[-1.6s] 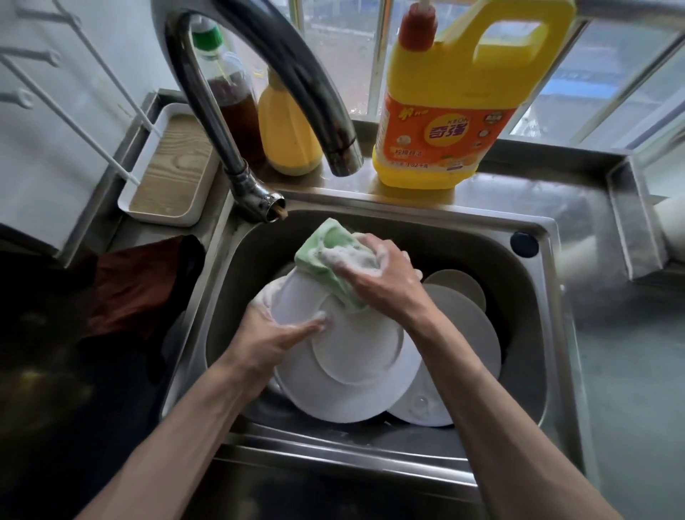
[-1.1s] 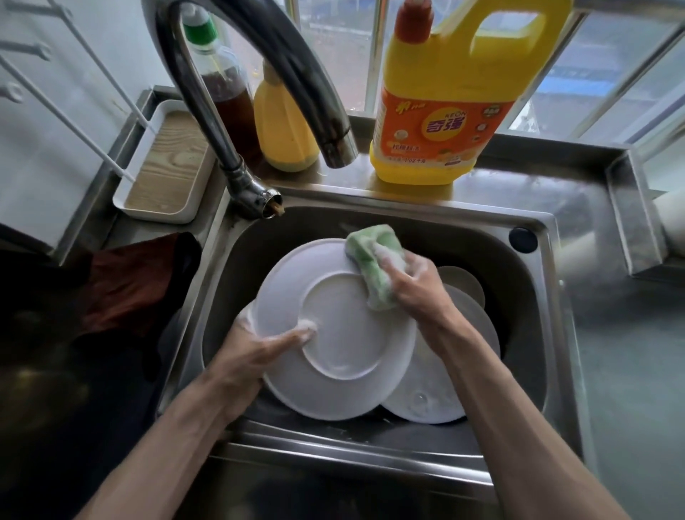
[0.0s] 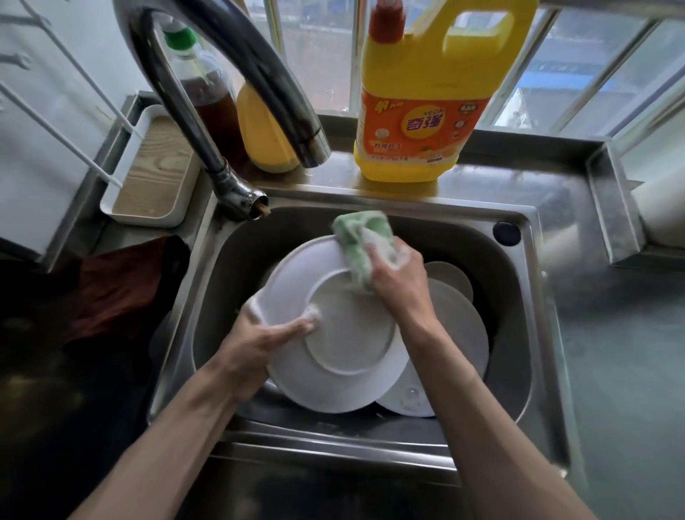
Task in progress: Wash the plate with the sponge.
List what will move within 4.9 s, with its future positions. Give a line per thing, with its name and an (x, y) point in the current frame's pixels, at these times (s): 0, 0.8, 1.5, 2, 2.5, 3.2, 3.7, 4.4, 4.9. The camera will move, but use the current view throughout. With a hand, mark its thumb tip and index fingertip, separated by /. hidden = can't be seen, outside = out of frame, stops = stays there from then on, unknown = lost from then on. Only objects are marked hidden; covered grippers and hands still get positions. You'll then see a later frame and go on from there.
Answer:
green soapy sponge: (362, 241) (376, 253) (375, 260) (312, 303) (340, 268) (318, 272) (305, 285) (322, 263) (307, 273)
round white plate: (336, 324) (325, 318) (323, 317) (318, 301) (320, 302) (313, 304) (316, 307) (310, 304) (320, 297)
left hand: (323, 322)/(312, 286) (311, 319)/(302, 293) (305, 319)/(298, 291) (276, 286)/(298, 283) (280, 287)/(293, 279) (272, 288)/(281, 280) (271, 291)/(285, 284) (274, 288)/(282, 282) (276, 269)/(296, 270)
right hand: (363, 234)/(366, 243) (375, 242)/(371, 255) (378, 247)/(374, 252) (313, 305)/(321, 276) (318, 271)/(335, 264) (316, 284)/(321, 266) (302, 296)/(303, 278) (324, 278)/(326, 267) (313, 294)/(311, 269)

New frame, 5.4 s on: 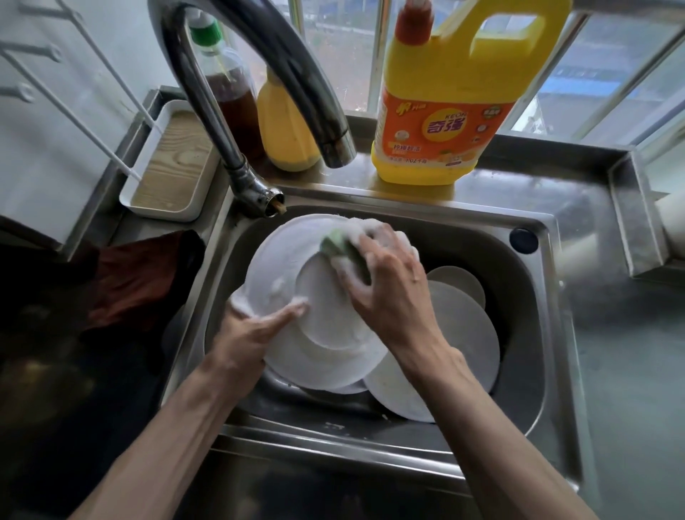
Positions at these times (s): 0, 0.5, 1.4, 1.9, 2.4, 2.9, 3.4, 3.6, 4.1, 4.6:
green soapy sponge: (344, 250) (396, 285) (402, 276) (400, 257) (425, 330) (504, 304) (497, 280) (493, 269) (445, 289) (415, 295)
round white plate: (323, 301) (330, 304) (347, 312) (369, 299) (411, 257) (445, 313) (446, 329) (435, 338) (448, 353) (419, 349)
round white plate: (345, 389) (345, 389) (345, 389) (345, 389) (345, 389) (345, 389) (345, 389) (345, 389) (345, 389) (347, 326)
left hand: (313, 312)/(301, 285) (323, 332)/(317, 299) (323, 308)/(306, 288) (324, 288)/(321, 268) (340, 300)/(322, 284) (383, 391)/(403, 350) (349, 331)/(335, 301) (344, 338)/(336, 309) (364, 347)/(356, 321) (297, 333)/(282, 317)
right hand: (338, 256)/(346, 244) (374, 278)/(390, 261) (380, 287)/(400, 260) (381, 268)/(400, 247) (416, 307)/(417, 310) (459, 311)/(461, 290) (464, 297)/(466, 275) (477, 275)/(476, 245) (432, 298)/(427, 266) (405, 305)/(401, 271)

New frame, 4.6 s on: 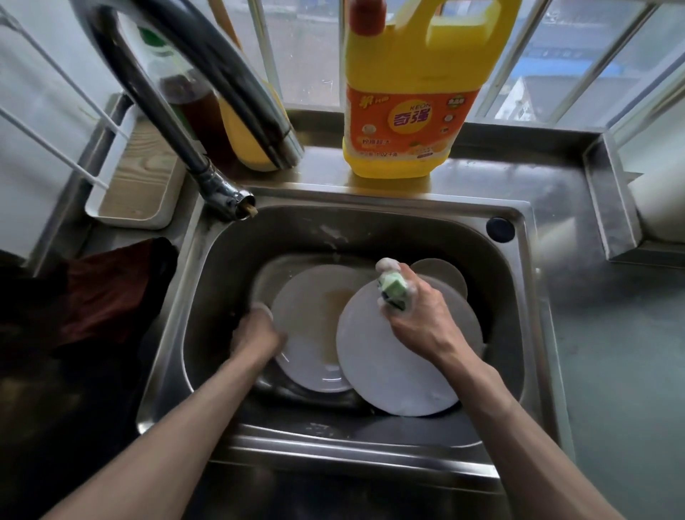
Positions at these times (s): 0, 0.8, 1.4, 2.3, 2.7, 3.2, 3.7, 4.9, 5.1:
green soapy sponge: (394, 289) (374, 302) (346, 281) (357, 286) (319, 268) (317, 323) (351, 259) (351, 235) (357, 244)
round white plate: (320, 327) (272, 307) (273, 317) (303, 315) (329, 320) (315, 310) (325, 302) (320, 313) (312, 315)
left hand: (281, 334)/(265, 318) (273, 288)/(265, 280) (245, 294)/(254, 300) (265, 289)/(279, 285) (273, 292)/(286, 286) (265, 279)/(277, 279) (268, 270)/(285, 267) (295, 311)/(285, 286) (292, 314)/(283, 289)
right hand: (385, 301)/(379, 266) (366, 312)/(365, 279) (339, 304)/(351, 248) (353, 294)/(364, 291) (320, 270)/(325, 263) (316, 330)/(329, 321) (347, 265)/(360, 267) (346, 243)/(350, 241) (353, 252)/(356, 244)

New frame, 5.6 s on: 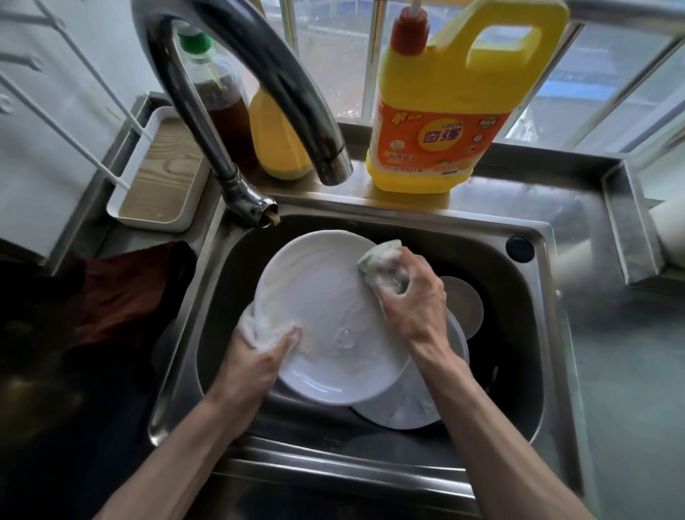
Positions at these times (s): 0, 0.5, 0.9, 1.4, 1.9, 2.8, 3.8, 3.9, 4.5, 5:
green soapy sponge: (382, 266) (346, 266) (333, 283) (341, 269) (330, 271) (390, 263) (336, 276) (367, 268) (366, 261) (314, 276)
round white plate: (333, 317) (361, 331) (370, 335) (365, 325) (365, 332) (354, 330) (366, 334) (357, 333) (359, 339) (359, 341)
left hand: (309, 330)/(287, 302) (332, 315)/(322, 279) (341, 327)/(326, 292) (342, 313)/(325, 282) (338, 318)/(327, 283) (323, 321)/(305, 286) (339, 320)/(325, 297) (331, 319)/(314, 299) (332, 325)/(315, 305) (328, 327)/(321, 303)
right hand: (369, 271)/(382, 258) (349, 278)/(351, 252) (333, 286)/(339, 277) (340, 277)/(345, 266) (335, 278)/(339, 268) (382, 271)/(396, 258) (341, 276)/(339, 264) (374, 270)/(372, 263) (358, 274)/(376, 248) (317, 288)/(321, 264)

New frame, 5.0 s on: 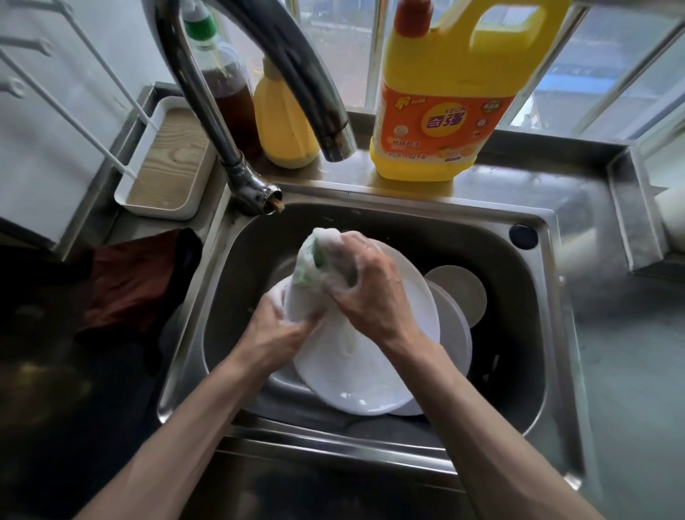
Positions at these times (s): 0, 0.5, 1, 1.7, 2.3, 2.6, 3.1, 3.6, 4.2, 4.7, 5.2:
green soapy sponge: (318, 262) (392, 243) (329, 248) (369, 250) (326, 277) (383, 248) (323, 233) (403, 261) (380, 240) (375, 244) (382, 247)
round white plate: (363, 325) (349, 308) (368, 326) (356, 312) (356, 317) (359, 323) (335, 303) (337, 299) (354, 325) (345, 329) (355, 332)
left hand: (333, 311)/(325, 289) (319, 310)/(299, 287) (341, 316)/(331, 279) (331, 309)/(309, 276) (337, 317)/(301, 283) (328, 323)/(312, 292) (315, 291)/(312, 263) (301, 303)/(282, 275) (328, 320)/(314, 287) (312, 316)/(300, 287) (327, 307)/(319, 283)
right hand: (321, 273)/(325, 250) (399, 259)/(405, 227) (330, 263)/(332, 245) (371, 260)/(376, 252) (324, 282)/(336, 274) (371, 251)/(394, 245) (320, 239)/(326, 233) (395, 236)/(393, 241) (375, 222)/(376, 220) (362, 244)/(369, 236) (362, 252)/(380, 249)

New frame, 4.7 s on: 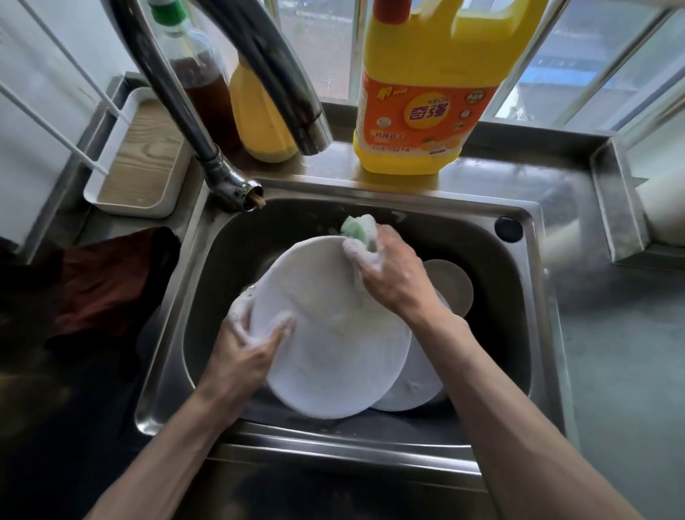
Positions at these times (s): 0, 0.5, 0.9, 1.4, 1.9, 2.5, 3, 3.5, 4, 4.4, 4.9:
green soapy sponge: (361, 240) (368, 243) (386, 262) (338, 236) (390, 251) (398, 263) (370, 231) (386, 233) (400, 268) (352, 302) (315, 291)
round white plate: (331, 327) (342, 330) (325, 314) (356, 341) (345, 321) (330, 298) (347, 323) (358, 317) (324, 292) (323, 285) (333, 293)
left hand: (297, 315)/(283, 285) (312, 306)/(303, 281) (282, 269)/(275, 268) (330, 284)/(340, 265) (322, 310)/(302, 282) (292, 287)/(266, 268) (317, 273)/(313, 264) (333, 314)/(322, 279) (294, 289)/(270, 269) (276, 282)/(257, 268) (277, 268)/(278, 265)
right hand: (347, 240)/(354, 232) (347, 248)/(366, 245) (370, 244)/(374, 257) (324, 247)/(328, 245) (373, 242)/(381, 244) (387, 249)/(390, 249) (352, 233)/(361, 222) (367, 233)/(378, 226) (377, 281)/(398, 266) (338, 320)/(349, 291) (314, 320)/(319, 313)

